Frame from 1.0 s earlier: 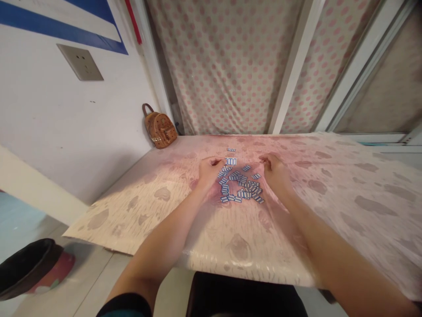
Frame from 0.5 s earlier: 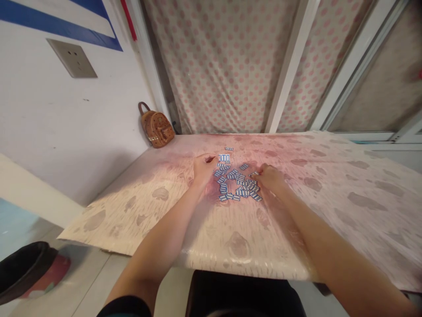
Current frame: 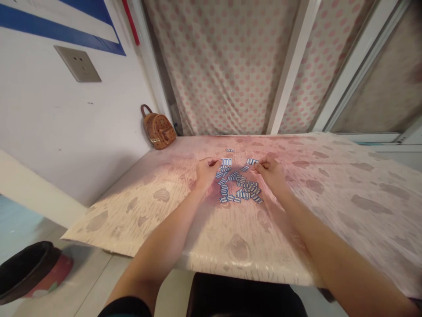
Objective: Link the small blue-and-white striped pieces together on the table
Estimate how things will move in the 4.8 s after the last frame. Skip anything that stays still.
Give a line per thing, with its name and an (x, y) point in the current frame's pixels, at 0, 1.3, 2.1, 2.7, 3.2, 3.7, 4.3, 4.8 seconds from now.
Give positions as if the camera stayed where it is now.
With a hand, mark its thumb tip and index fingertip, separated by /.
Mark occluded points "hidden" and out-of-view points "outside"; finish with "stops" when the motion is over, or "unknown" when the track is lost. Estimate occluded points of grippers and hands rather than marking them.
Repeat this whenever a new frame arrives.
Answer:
blue-and-white striped piece: (227, 162) (230, 165) (235, 168) (238, 169) (238, 170) (239, 168) (232, 165) (234, 166)
blue-and-white striped piece: hidden hidden hidden hidden hidden hidden (258, 176) (250, 164)
left hand: (221, 162)/(223, 162) (224, 164)/(227, 164) (231, 167)/(234, 168) (235, 168)/(236, 170) (236, 169)/(237, 170) (234, 167)/(235, 169) (227, 165)/(228, 165) (227, 165)/(230, 166)
right hand: (255, 165)/(257, 167) (242, 188)/(244, 186) (245, 171)/(247, 175) (245, 172)/(249, 176) (245, 172)/(248, 176) (243, 171)/(245, 172) (267, 169)/(266, 171) (254, 167)/(254, 173)

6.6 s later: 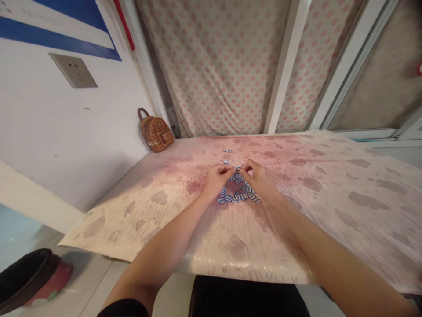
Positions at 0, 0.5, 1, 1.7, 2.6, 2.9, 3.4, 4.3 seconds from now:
left hand: (236, 169)/(236, 170) (233, 167)/(233, 169) (232, 167)/(232, 169) (234, 167)/(234, 167) (235, 168)/(237, 167) (236, 169)/(238, 168) (238, 171)/(241, 170) (229, 165)/(227, 167)
right hand: (241, 170)/(244, 171) (239, 173)/(234, 164) (238, 173)/(234, 163) (241, 167)/(241, 174) (241, 162)/(241, 171) (241, 164)/(242, 172) (241, 165)/(240, 173) (242, 173)/(240, 161)

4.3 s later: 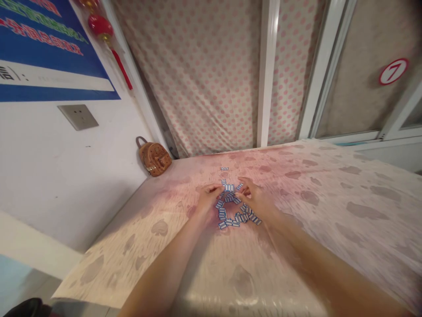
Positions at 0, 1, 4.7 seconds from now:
blue-and-white striped piece: (229, 188) (218, 169) hidden
left hand: (226, 186)/(225, 187) (213, 162)/(211, 164) unknown
right hand: (240, 193)/(236, 181) (275, 195)/(272, 200) unknown

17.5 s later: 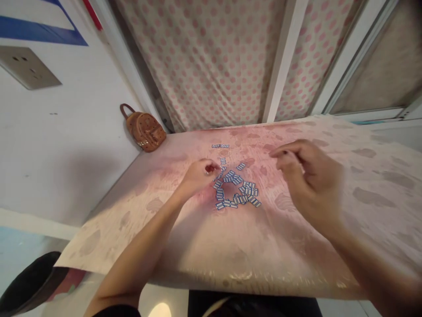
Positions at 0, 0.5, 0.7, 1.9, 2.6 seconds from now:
blue-and-white striped piece: (220, 191) (220, 191) (219, 190) (235, 186) (227, 183)
left hand: (218, 171)/(221, 170) (220, 196)/(220, 190) (219, 192)/(219, 190) (237, 187)/(236, 191) (225, 180)/(225, 184)

